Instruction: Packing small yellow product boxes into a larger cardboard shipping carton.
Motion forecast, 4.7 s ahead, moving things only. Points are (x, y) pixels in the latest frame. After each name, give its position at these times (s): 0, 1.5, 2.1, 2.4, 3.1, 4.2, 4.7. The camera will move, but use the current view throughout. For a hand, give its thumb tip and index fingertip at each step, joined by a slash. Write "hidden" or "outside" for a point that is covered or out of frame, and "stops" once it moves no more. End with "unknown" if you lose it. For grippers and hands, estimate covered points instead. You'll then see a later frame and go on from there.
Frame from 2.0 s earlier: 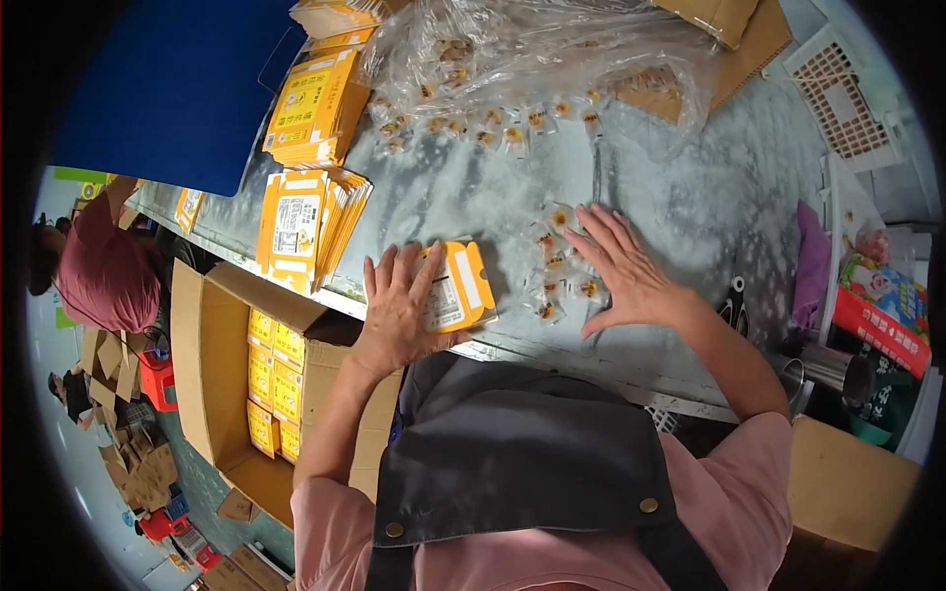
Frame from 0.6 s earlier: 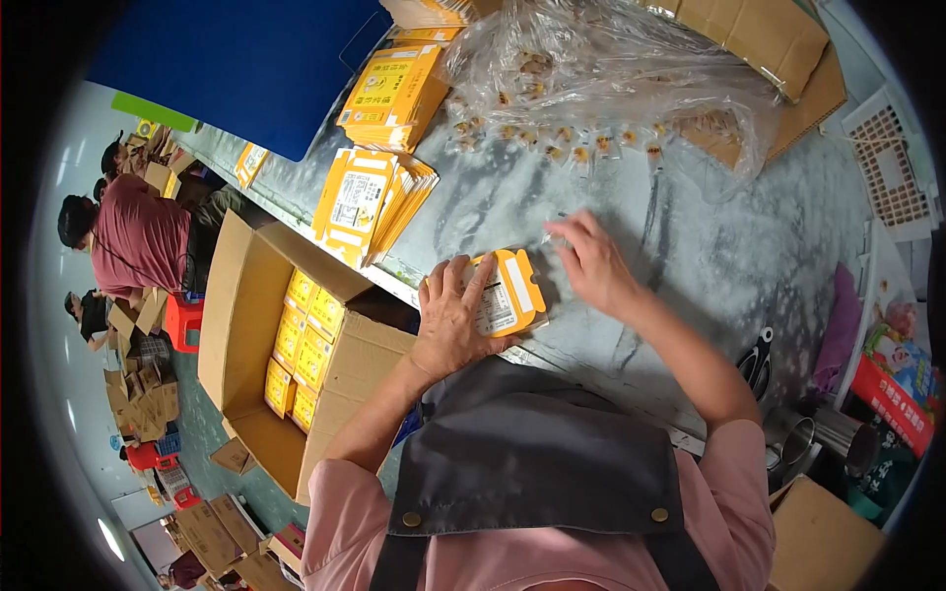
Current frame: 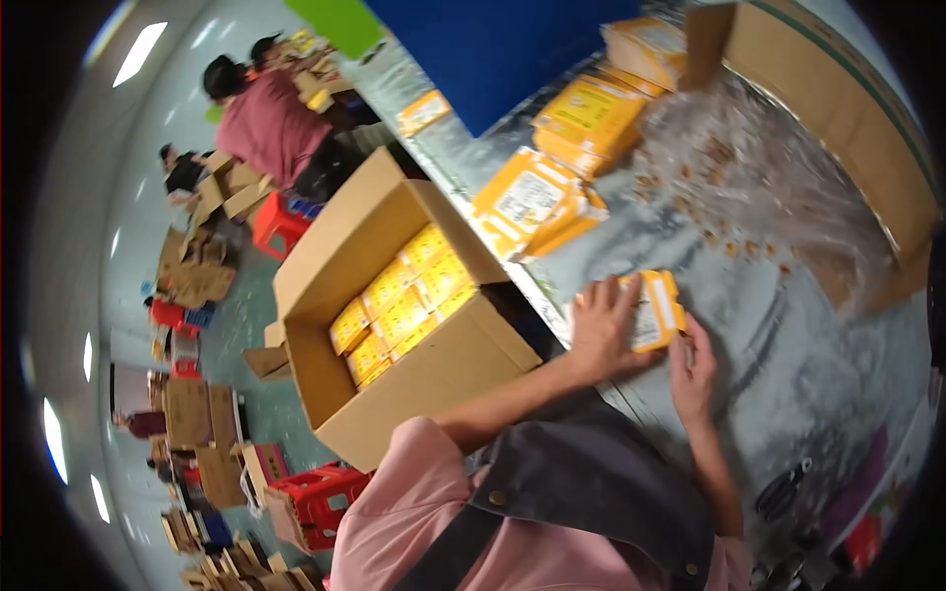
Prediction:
yellow product box: (647, 310) (659, 357) (664, 348) (660, 326) (490, 320) (386, 281) (387, 282)
left hand: (652, 355)/(636, 276) (643, 313)/(640, 318) (657, 321)/(633, 276) (633, 333)/(592, 268) (458, 348)/(433, 307) (394, 293)/(385, 270) (523, 183)/(512, 179)
right hand: (680, 340)/(690, 315) (693, 341)/(688, 327) (698, 341)/(712, 317) (697, 321)/(687, 302) (479, 291)/(468, 313) (566, 240)/(569, 243) (560, 211)/(558, 220)

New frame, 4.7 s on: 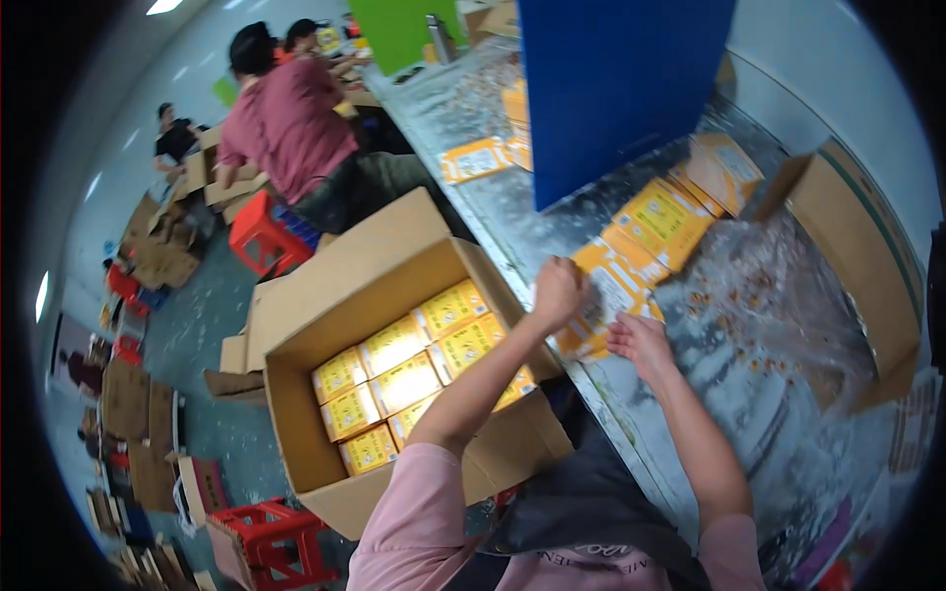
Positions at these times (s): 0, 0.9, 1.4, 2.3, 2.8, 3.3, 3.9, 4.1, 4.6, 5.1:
yellow product box: (599, 295) (664, 354) (719, 444) (699, 450) (687, 457) (704, 455) (704, 456) (700, 455) (706, 467) (716, 484)
left hand: (581, 276)/(568, 268) (630, 321)/(617, 311) (700, 426)/(688, 404) (683, 414)/(666, 421) (675, 411)/(661, 422) (697, 435)/(679, 414) (708, 459)/(689, 407) (692, 436)/(668, 395) (700, 488)/(682, 409) (701, 500)/(702, 428)
right hand: (618, 314)/(612, 321) (675, 352)/(662, 344) (722, 446)/(711, 435) (735, 444)/(721, 437) (719, 463)/(705, 464) (753, 448)/(729, 432) (753, 438)/(720, 431) (753, 445)/(725, 429) (747, 448)/(725, 447) (734, 475)/(719, 477)

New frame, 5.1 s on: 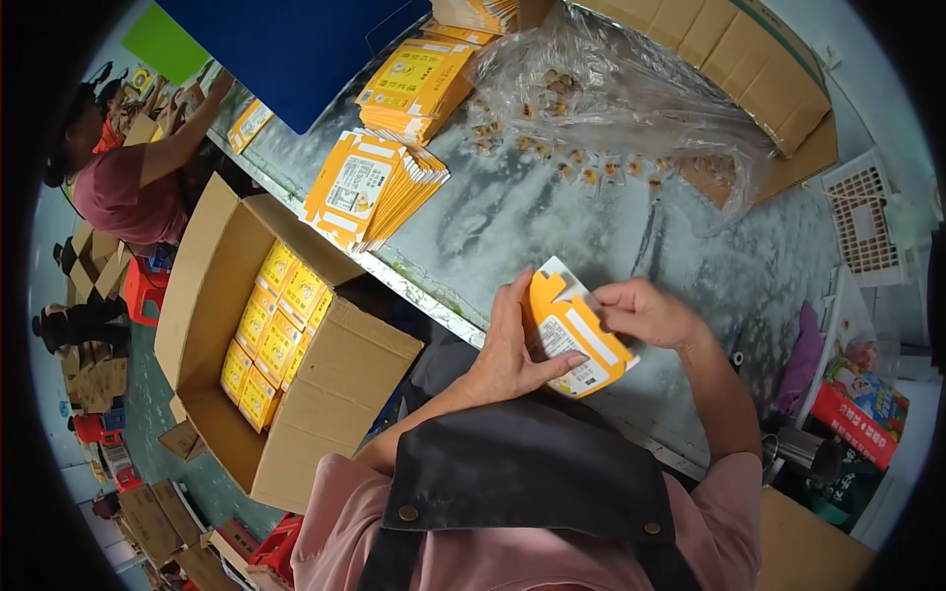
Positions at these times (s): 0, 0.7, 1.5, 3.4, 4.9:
yellow product box: (576, 332) (566, 318) (542, 336) (541, 273) (485, 271)
left hand: (572, 357)/(529, 270) (539, 309)/(509, 266) (507, 310)/(506, 301) (499, 275)/(458, 230) (502, 319)/(474, 237)
right hand: (595, 316)/(579, 322) (629, 287)/(608, 270) (586, 312)/(573, 322) (572, 241)/(568, 236) (662, 199)/(652, 185)

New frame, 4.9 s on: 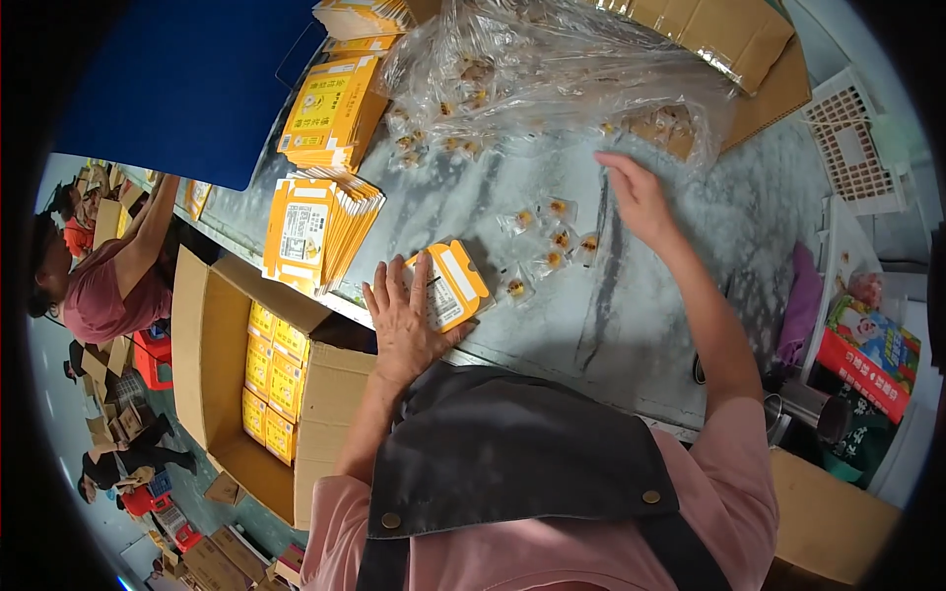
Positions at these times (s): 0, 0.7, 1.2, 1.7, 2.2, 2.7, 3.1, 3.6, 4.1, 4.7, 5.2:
yellow product box: (442, 287) (448, 290) (444, 287) (445, 286) (446, 286) (452, 287) (457, 288) (489, 285) (498, 275) (488, 271) (514, 241)
bunch of clear-wrapped candies: (547, 247) (547, 247) (547, 247) (547, 247) (546, 261) (536, 263) (570, 261) (599, 253) (635, 255) hidden hidden
right hand: (615, 168)/(601, 154) (550, 179)/(532, 159) (537, 167)/(525, 150) (631, 232)/(629, 199) (603, 270)/(600, 239) (557, 281)/(550, 235) (524, 309)/(510, 261) (546, 304)/(545, 269) (553, 270)/(545, 247) (539, 275)/(530, 249) (524, 274)/(561, 227)

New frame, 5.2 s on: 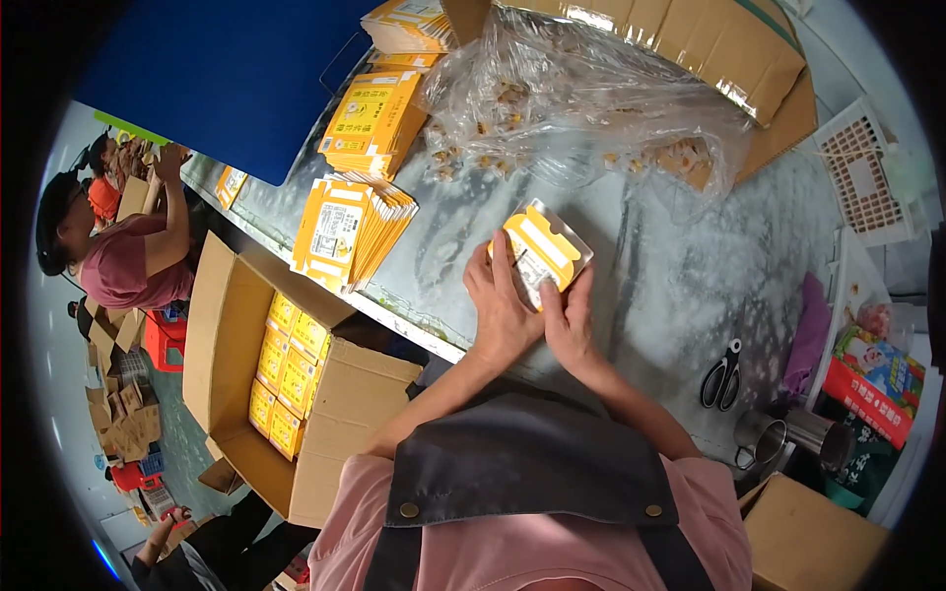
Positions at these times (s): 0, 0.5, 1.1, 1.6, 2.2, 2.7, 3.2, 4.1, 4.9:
yellow product box: (538, 256) (556, 288) (532, 304) (507, 303) (498, 310) (500, 289) (429, 278) (327, 372) (309, 458)
left hand: (554, 291)/(489, 231) (526, 277)/(521, 246) (492, 280)/(493, 276) (508, 308)/(434, 257) (504, 316)/(461, 282) (466, 290)/(418, 254) (362, 329)/(331, 295) (353, 403)/(279, 355) (329, 472)/(296, 435)
right hand: (546, 287)/(583, 246) (606, 261)/(580, 258) (578, 277)/(564, 265) (545, 308)/(575, 239) (528, 320)/(567, 243) (534, 302)/(554, 251) (461, 252)/(447, 252) (365, 370)/(378, 399) (400, 330)/(400, 353)

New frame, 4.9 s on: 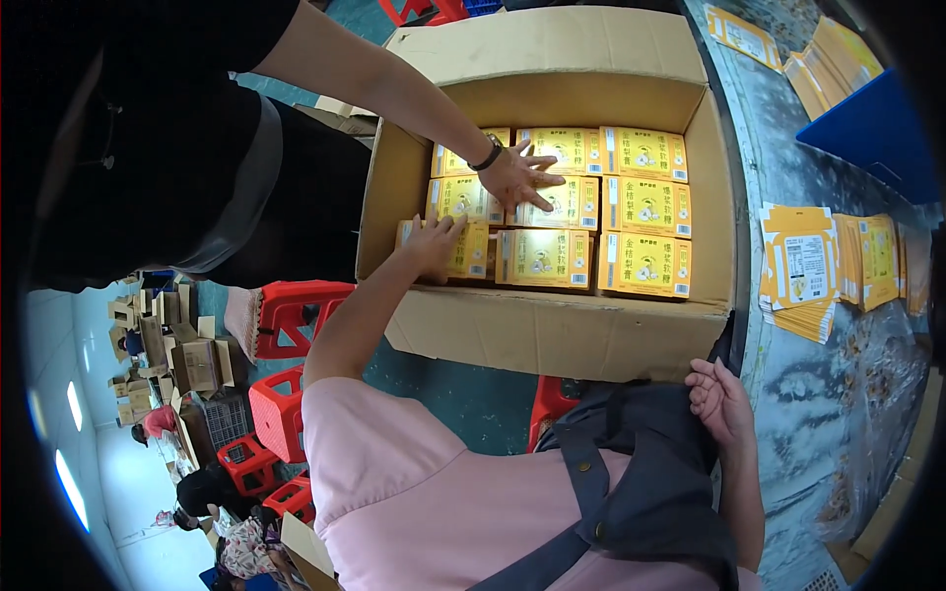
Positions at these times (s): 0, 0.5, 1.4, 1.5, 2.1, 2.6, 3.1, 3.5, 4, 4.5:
yellow product box: (448, 248) (465, 253) stops
yellow product box: (801, 262) (801, 262) (801, 262) (801, 262) (796, 252) (830, 376) (804, 432) (799, 449) (779, 487) (783, 470)
left hand: (444, 280)/(463, 213) (457, 280)/(484, 227) (629, 251)/(641, 212) (716, 268)/(737, 235) (799, 228)/(794, 203) (834, 345)/(829, 312) (826, 385)/(816, 377) (826, 411)/(819, 402) (834, 458)/(825, 453) (811, 475)/(824, 453)
right hand: (722, 358)/(697, 363) (725, 363)/(702, 367) (753, 397)/(733, 391) (770, 384)/(753, 376) (807, 301)/(796, 298) (837, 384)/(838, 366) (810, 453)/(814, 439) (823, 470)/(820, 451) (823, 492)/(818, 474) (793, 479)/(798, 468)

